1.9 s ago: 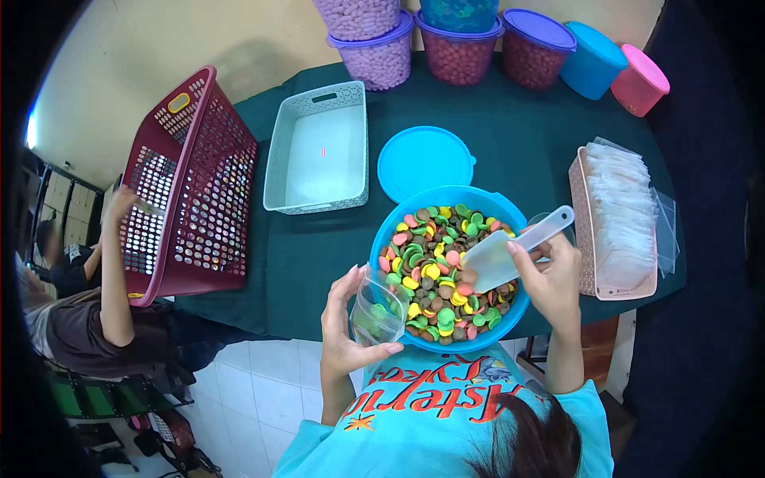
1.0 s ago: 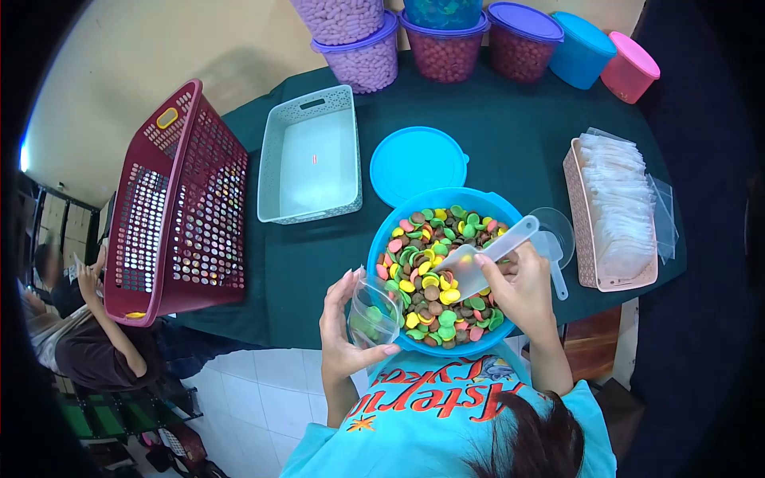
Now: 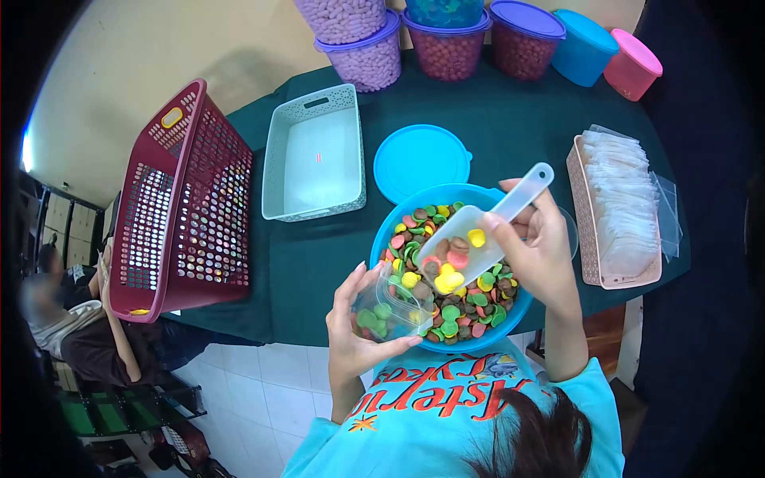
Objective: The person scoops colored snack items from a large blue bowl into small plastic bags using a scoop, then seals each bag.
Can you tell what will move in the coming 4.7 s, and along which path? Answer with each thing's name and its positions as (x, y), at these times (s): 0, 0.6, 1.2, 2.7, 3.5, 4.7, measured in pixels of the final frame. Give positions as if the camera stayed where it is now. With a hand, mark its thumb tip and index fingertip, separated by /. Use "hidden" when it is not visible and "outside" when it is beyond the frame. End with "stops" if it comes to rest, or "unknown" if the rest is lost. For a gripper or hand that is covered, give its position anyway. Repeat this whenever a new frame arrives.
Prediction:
translucent white plastic scoop: (478, 237) (481, 246) (457, 220) (469, 241) stops
clear zip bag: (390, 310) (390, 318) (341, 320) (446, 307) (449, 336) (452, 350)
left hand: (423, 339)/(362, 264) (421, 351)/(365, 274) (295, 333)/(338, 261) (396, 292)/(407, 264) (413, 323)/(421, 314) (449, 341)/(448, 333)
right hand: (487, 219)/(503, 190) (473, 254)/(501, 217) (459, 212)/(469, 190) (469, 277)/(463, 269) (467, 321)/(468, 311) (450, 337)/(458, 326)

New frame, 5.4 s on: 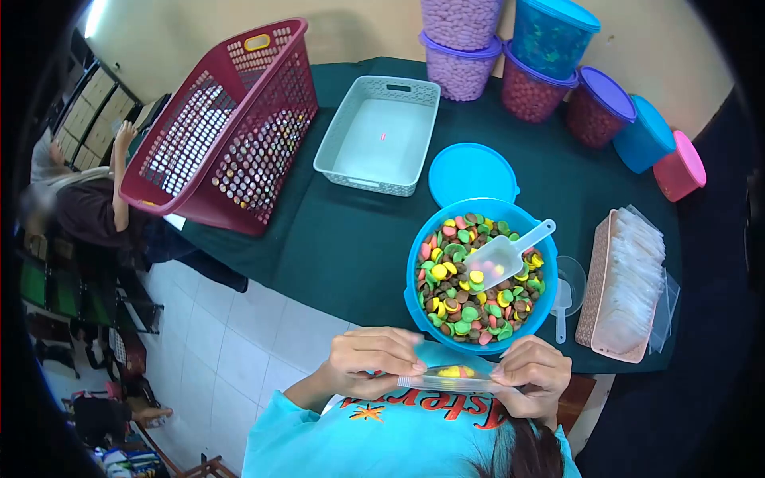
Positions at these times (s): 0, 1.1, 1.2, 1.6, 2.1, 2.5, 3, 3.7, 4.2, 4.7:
clear zip bag: (452, 374) (161, 159) (160, 161) (156, 167) hidden hidden hidden hidden hidden hidden
clear zip bag: hidden hidden hidden hidden hidden hidden (628, 336) (625, 333) (657, 311) (612, 289)
left hand: (419, 381)/(418, 372) (147, 212)/(148, 205) (146, 215)/(147, 208) (148, 204)/(134, 200) (345, 262)/(356, 265) (526, 361)/(519, 361) (606, 387)/(614, 366) (598, 388)/(609, 357) (602, 378)/(613, 340) (571, 361)/(574, 355)
right hand: (482, 386)/(494, 380) (492, 304)/(492, 293) (489, 307)/(488, 296) (489, 312)/(487, 300) (483, 338)/(488, 327) (569, 354)/(574, 347) (627, 347)/(635, 335) (640, 338)/(644, 340) (665, 333)/(664, 333) (634, 333)/(630, 314)

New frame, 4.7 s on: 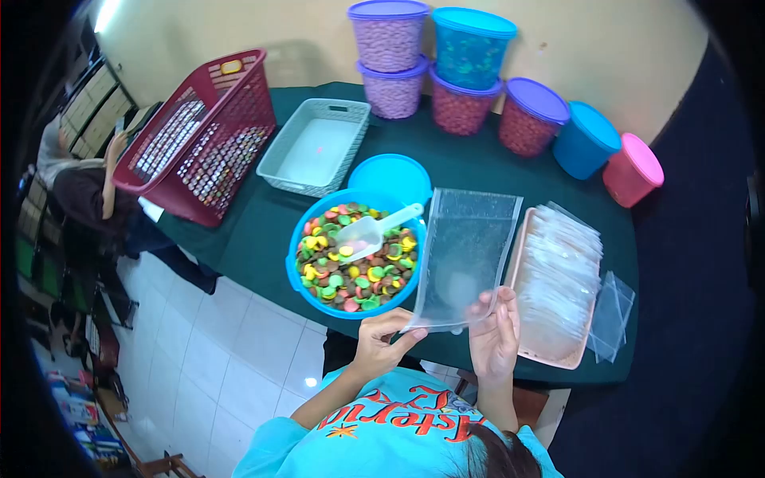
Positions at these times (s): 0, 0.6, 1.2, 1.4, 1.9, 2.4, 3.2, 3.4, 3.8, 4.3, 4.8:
clear zip bag: (466, 259) (271, 233) (247, 266) (247, 253) (242, 239) (246, 252) (244, 270) (251, 273) (270, 295) (264, 275) (262, 255)
left hand: (422, 332)/(426, 326) (304, 304)/(310, 292) (242, 272)/(248, 262) (238, 257)/(243, 251) (228, 227)/(240, 206) (222, 237)/(228, 232) (247, 302)/(260, 253) (256, 309)/(272, 261) (277, 325)/(286, 277) (275, 306)/(270, 248) (259, 285)/(280, 224)
right hand: (500, 308)/(499, 289) (321, 286)/(316, 277) (240, 262)/(245, 269) (244, 259)/(249, 266) (236, 264)/(241, 259) (257, 265)/(264, 261) (257, 280)/(268, 269) (262, 282)/(276, 256) (259, 312)/(254, 282) (324, 262)/(327, 215) (364, 246)/(355, 207)

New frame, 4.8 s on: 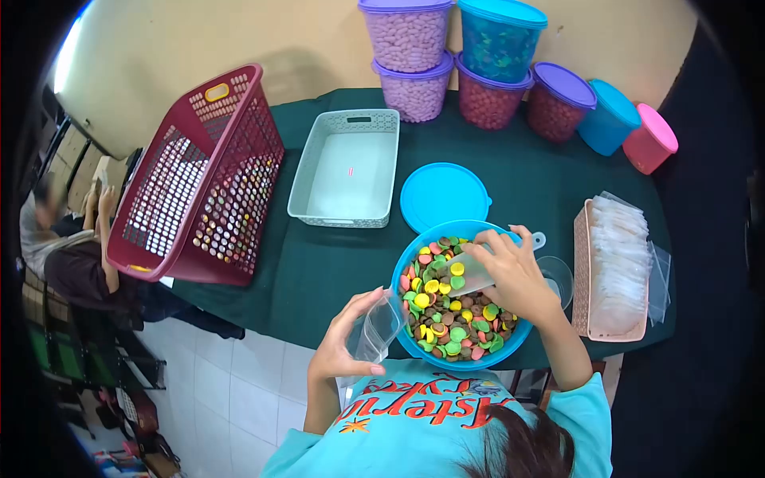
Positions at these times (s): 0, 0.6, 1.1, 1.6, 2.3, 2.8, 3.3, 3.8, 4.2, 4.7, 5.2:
translucent white plastic scoop: (483, 269) (493, 284) (493, 284) (493, 284) (493, 284) (480, 285) (494, 277) (494, 304) (483, 311) (465, 302) (473, 288)
clear zip bag: (372, 337) (366, 298) (346, 324) (341, 336) (361, 300) (354, 309) (357, 322) (356, 303) (368, 302) (378, 318) (386, 334)
left hand: (387, 376)/(380, 291) (375, 342)/(370, 260) (367, 364)/(340, 292) (361, 369)/(335, 297) (372, 337)/(364, 262) (371, 347)/(348, 275) (376, 361)/(347, 289) (370, 343)/(352, 268) (381, 340)/(369, 261) (397, 362)/(378, 281) (416, 370)/(386, 304)
right hand: (480, 289)/(467, 250) (425, 335)/(404, 289) (426, 337)/(402, 307) (456, 308)/(448, 286) (439, 345)/(432, 325) (492, 293)/(502, 262) (528, 268)/(509, 260) (518, 295)/(510, 287) (511, 317)/(500, 300) (493, 308)/(484, 294) (506, 290)/(496, 279)

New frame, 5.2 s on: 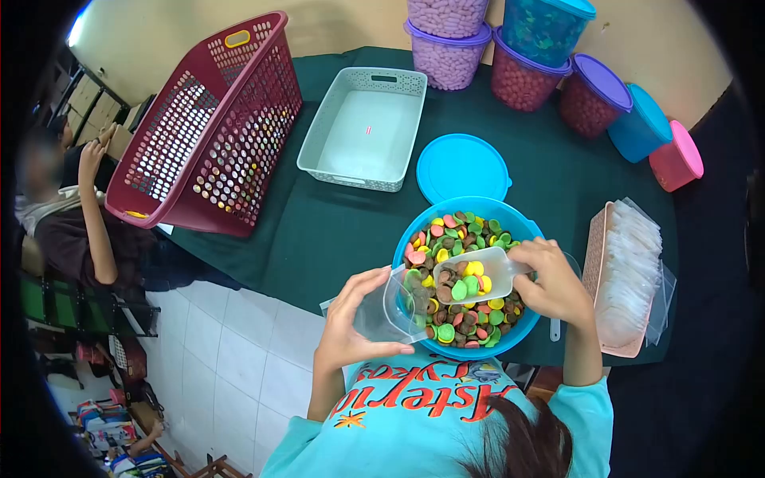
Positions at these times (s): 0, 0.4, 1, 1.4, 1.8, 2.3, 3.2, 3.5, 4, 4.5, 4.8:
translucent white plastic scoop: (485, 272) (457, 297) (496, 240) (453, 226) (435, 267) (466, 252) (530, 266) (520, 268) (465, 270) (495, 275) (461, 303)
clear zip bag: (385, 308) (396, 304) (386, 277) (358, 288) (355, 316) (362, 294) (370, 283) (354, 304) (364, 299) (389, 284) (406, 299)
left hand: (411, 351)/(390, 276) (432, 344)/(418, 267) (393, 321)/(384, 234) (378, 335)/(343, 245) (380, 359)/(336, 277) (377, 340)/(350, 252) (383, 330)/(363, 242) (378, 346)/(339, 269) (386, 344)/(354, 264) (400, 329)/(386, 243) (427, 347)/(427, 257)
right hand: (520, 281)/(511, 266) (491, 301)/(493, 283) (524, 260)/(524, 242) (485, 236)/(476, 230) (462, 279)/(458, 278) (491, 265)/(494, 265) (546, 259)/(556, 260) (532, 252)/(541, 256) (481, 262)/(489, 263) (519, 269)/(522, 278) (504, 297)/(516, 303)

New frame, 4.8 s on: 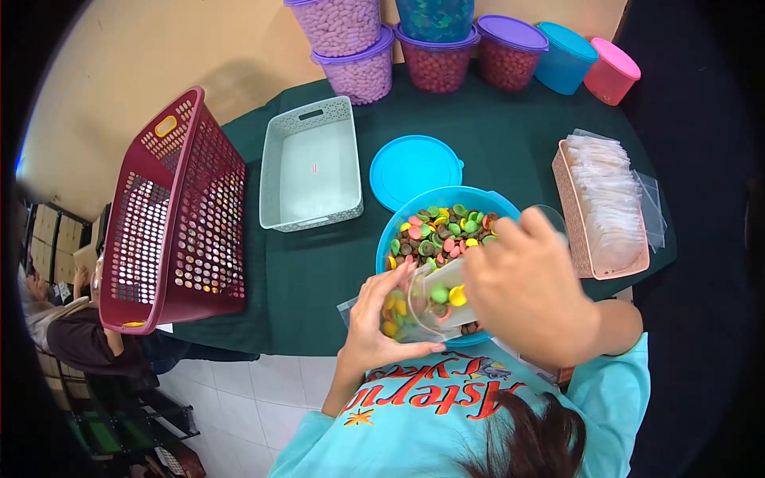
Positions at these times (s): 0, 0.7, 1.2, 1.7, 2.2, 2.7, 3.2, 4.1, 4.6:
translucent white plastic scoop: (454, 293) (479, 246) (486, 240) (486, 240) (486, 240) (486, 240) (486, 240) (476, 250) (505, 261)
clear zip bag: (399, 311) (402, 321) (429, 298) (424, 321) (390, 320) (369, 346) (407, 331) (383, 305) (366, 305)
left hand: (438, 345)/(402, 265) (448, 344)/(387, 284) (410, 313)/(375, 257) (397, 297)/(403, 270) (360, 355)/(378, 319) (318, 357)/(385, 326) (347, 296)/(432, 288) (338, 270)/(404, 258) (319, 268)/(382, 252)
right hand: (485, 273)/(498, 273) (489, 250)/(489, 232) (466, 283)/(474, 242) (451, 295)/(435, 270) (442, 285)/(426, 271) (399, 317)/(399, 295) (425, 312)/(413, 273) (488, 236)/(488, 214) (519, 231)/(520, 232)

